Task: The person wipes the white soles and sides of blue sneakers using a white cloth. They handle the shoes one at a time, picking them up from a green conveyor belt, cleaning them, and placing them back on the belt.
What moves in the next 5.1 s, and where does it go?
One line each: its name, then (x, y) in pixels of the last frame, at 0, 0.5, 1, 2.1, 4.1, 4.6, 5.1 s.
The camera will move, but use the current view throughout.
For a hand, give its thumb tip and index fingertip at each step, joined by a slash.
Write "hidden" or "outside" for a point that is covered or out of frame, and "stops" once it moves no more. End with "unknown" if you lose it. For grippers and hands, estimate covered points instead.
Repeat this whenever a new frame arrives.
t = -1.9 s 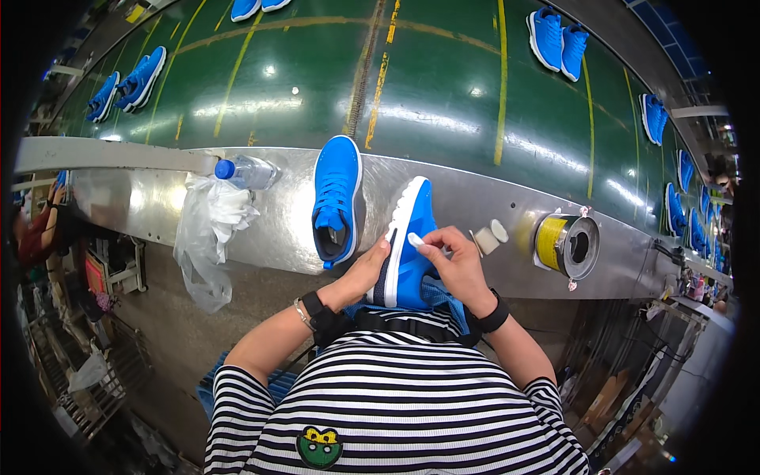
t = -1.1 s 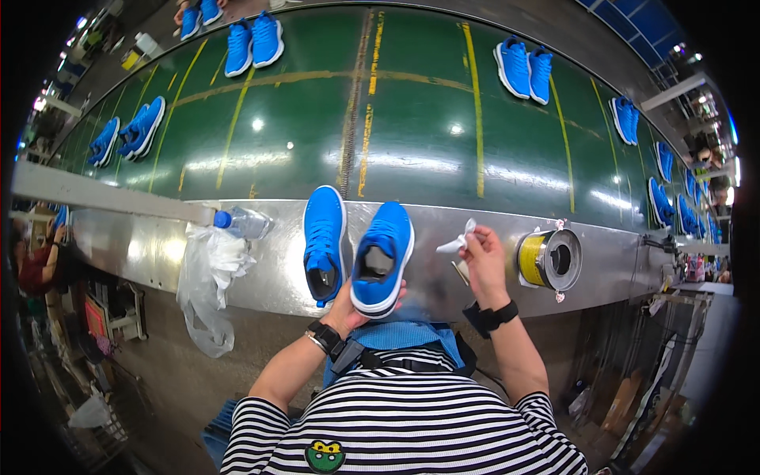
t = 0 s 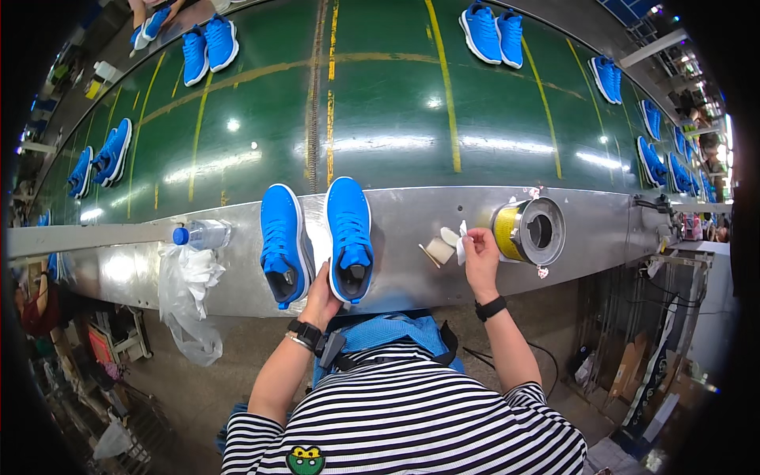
blue sneaker with white sole: (349, 240) (343, 243) (338, 252) (342, 237) (328, 224) (393, 138) (492, 110)
blue sneaker with white sole: (283, 243) (283, 243) (278, 256) (271, 245) (298, 220) (360, 150) (456, 96)
small white cloth: (462, 242) (476, 234) stops
left hand: (325, 262)/(342, 257) (272, 289)/(256, 274) (274, 281)/(279, 266) (266, 281)/(237, 238) (277, 240)/(288, 235) (292, 263)/(303, 260) (154, 270)/(160, 269)
right hand: (464, 237)/(466, 233) (409, 266)/(420, 234) (355, 272)/(349, 259) (370, 276)/(374, 232) (351, 252)/(356, 231) (371, 195)/(376, 176) (306, 106)/(306, 69)

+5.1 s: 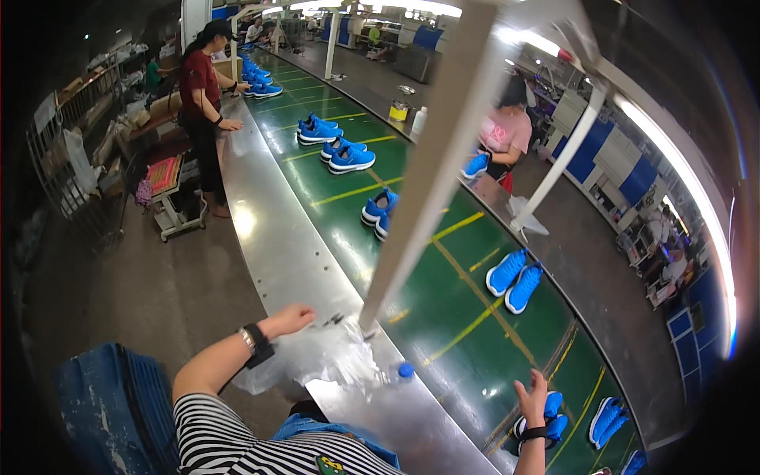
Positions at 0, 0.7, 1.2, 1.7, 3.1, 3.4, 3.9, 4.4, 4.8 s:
blue sneaker with white sole: (378, 207) (378, 205) (375, 211) hidden (445, 438) (457, 439) (442, 438) stops
blue sneaker with white sole: (387, 223) (402, 225) (396, 237) (320, 403) (473, 460) (475, 464) (466, 468) stops
left hand: (315, 316)/(314, 318) (383, 235)/(390, 232) (364, 260)/(372, 246) (255, 402)/(266, 369) (408, 445)/(416, 438) (421, 443)/(429, 437) (410, 437)/(413, 430) (401, 439)/(424, 414) (399, 439)/(426, 415)
right hand: (514, 387)/(534, 369) (394, 289)/(440, 268) (392, 278)/(412, 264) (432, 450)/(439, 434) (456, 473)/(470, 462) outside/(462, 470) outside/(467, 472) outside/(476, 474) outside/(476, 474)

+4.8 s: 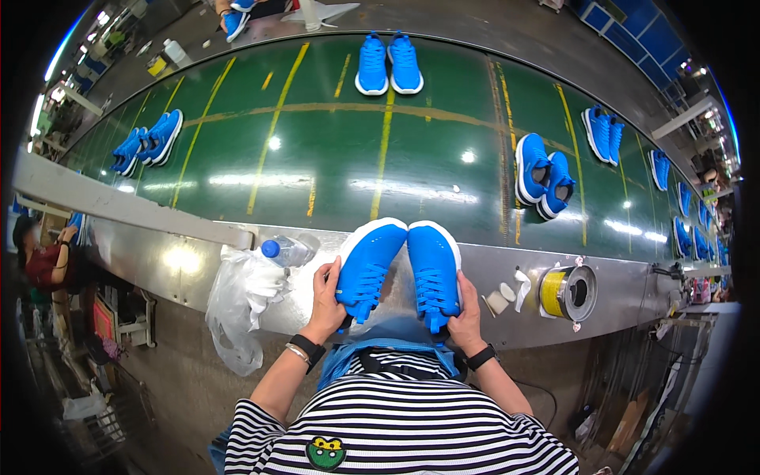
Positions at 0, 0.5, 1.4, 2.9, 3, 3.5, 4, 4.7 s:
blue sneaker with white sole: (368, 268) (371, 266) (355, 277) (348, 303) (348, 305) (351, 308) (356, 310) (349, 279)
blue sneaker with white sole: (435, 273) (413, 266) (416, 276) (399, 259) stops
small white cloth: (521, 289) (521, 289) (521, 289) (354, 293) (334, 296) (332, 274) (333, 267) (356, 292)
left hand: (348, 296)/(340, 257) (374, 302)/(346, 260) (332, 260)/(344, 268) (327, 290)/(348, 292) (328, 292)/(347, 293) (329, 296)/(340, 289) (331, 296)/(339, 291) (333, 265)/(349, 268)
right hand: (452, 311)/(459, 273) (411, 302)/(443, 263) (435, 270)/(424, 272) (365, 294)/(361, 289) (347, 292)/(343, 289) (339, 270)/(340, 270) (341, 267)/(344, 267) (368, 288)/(365, 278)

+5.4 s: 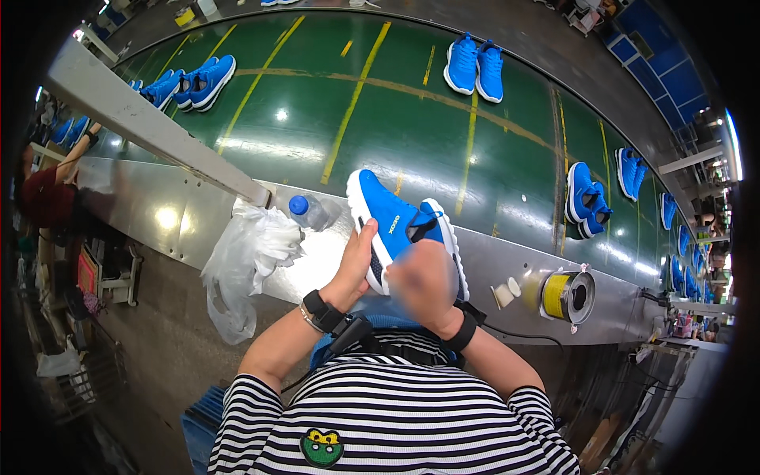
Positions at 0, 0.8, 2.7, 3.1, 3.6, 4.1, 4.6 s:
small white cloth: (431, 274) (445, 275) (409, 282) (411, 291) (414, 296) (414, 292) (428, 288)
left hand: (371, 221)/(382, 220) (366, 212)/(388, 212) (364, 232)/(372, 223) stops
right hand: (394, 273)/(398, 270) (455, 268)/(459, 266) (410, 279)/(415, 275) (408, 282)/(414, 281) (410, 284)/(417, 283) (413, 286)/(420, 286) (428, 285)/(434, 287)

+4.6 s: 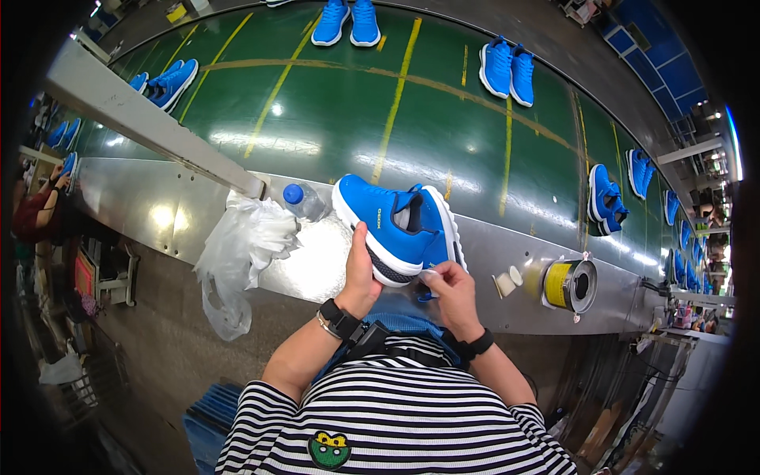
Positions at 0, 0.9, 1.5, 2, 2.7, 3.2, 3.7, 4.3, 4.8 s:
blue sneaker with white sole: (382, 229) (378, 235) (368, 241) stops
blue sneaker with white sole: (442, 232) (442, 232) (442, 232) (453, 232) (467, 229) (466, 228) (463, 228) (456, 229) (452, 231)
small white cloth: (427, 278) (461, 289) (464, 277) (457, 251) (469, 253) (464, 245) (467, 242) (465, 252) (462, 259)
left hand: (359, 223)/(376, 216) (356, 228)/(373, 223) (413, 285)/(408, 267) (451, 287)/(435, 288) (455, 277)/(435, 292) (457, 272)/(439, 290) (458, 272)/(442, 284) stops
right hand: (428, 274)/(434, 277) (465, 275)/(464, 274) (465, 278)/(468, 275) (457, 252)/(461, 251) (469, 249)/(468, 248) (464, 245)/(465, 245) (471, 244)/(471, 240) (471, 247)/(472, 244) (463, 249)/(465, 250)

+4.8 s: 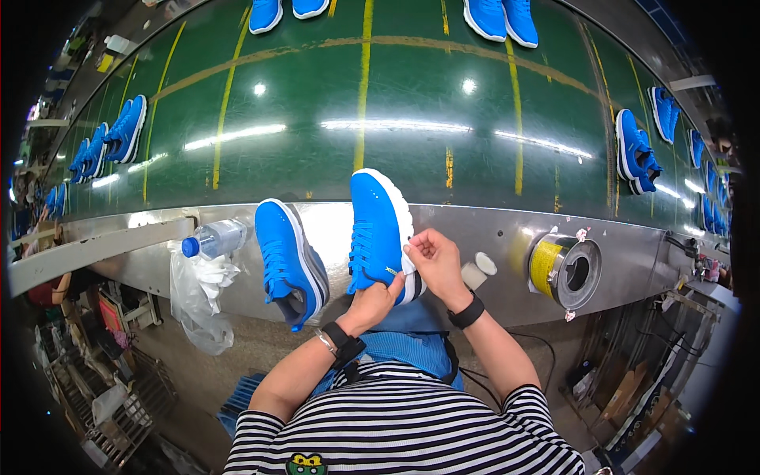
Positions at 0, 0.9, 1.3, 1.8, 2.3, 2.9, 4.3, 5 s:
blue sneaker with white sole: (290, 261) (290, 261) (290, 261) (290, 261) (290, 261) (290, 261) (314, 260) (321, 256)
blue sneaker with white sole: (381, 234) (382, 235) (382, 234) (382, 235) (386, 232) (402, 239) (411, 267) (379, 296)
small white cloth: (407, 259) (406, 241) (416, 254) (387, 193) (434, 295) (464, 269) stops
left hand: (402, 274)/(393, 283) (402, 272)/(393, 285) (401, 275)/(389, 292) (403, 276)/(390, 286) (403, 287)/(384, 282) (283, 298)/(265, 279) (312, 302)/(289, 258) (352, 321)/(352, 286)
right hand: (408, 247)/(412, 247) (406, 237)/(410, 238) (422, 252)/(423, 249) (393, 186)/(393, 185) (446, 290)/(446, 290) (419, 283)/(431, 255) (411, 297)/(407, 280) (459, 262)/(464, 258)

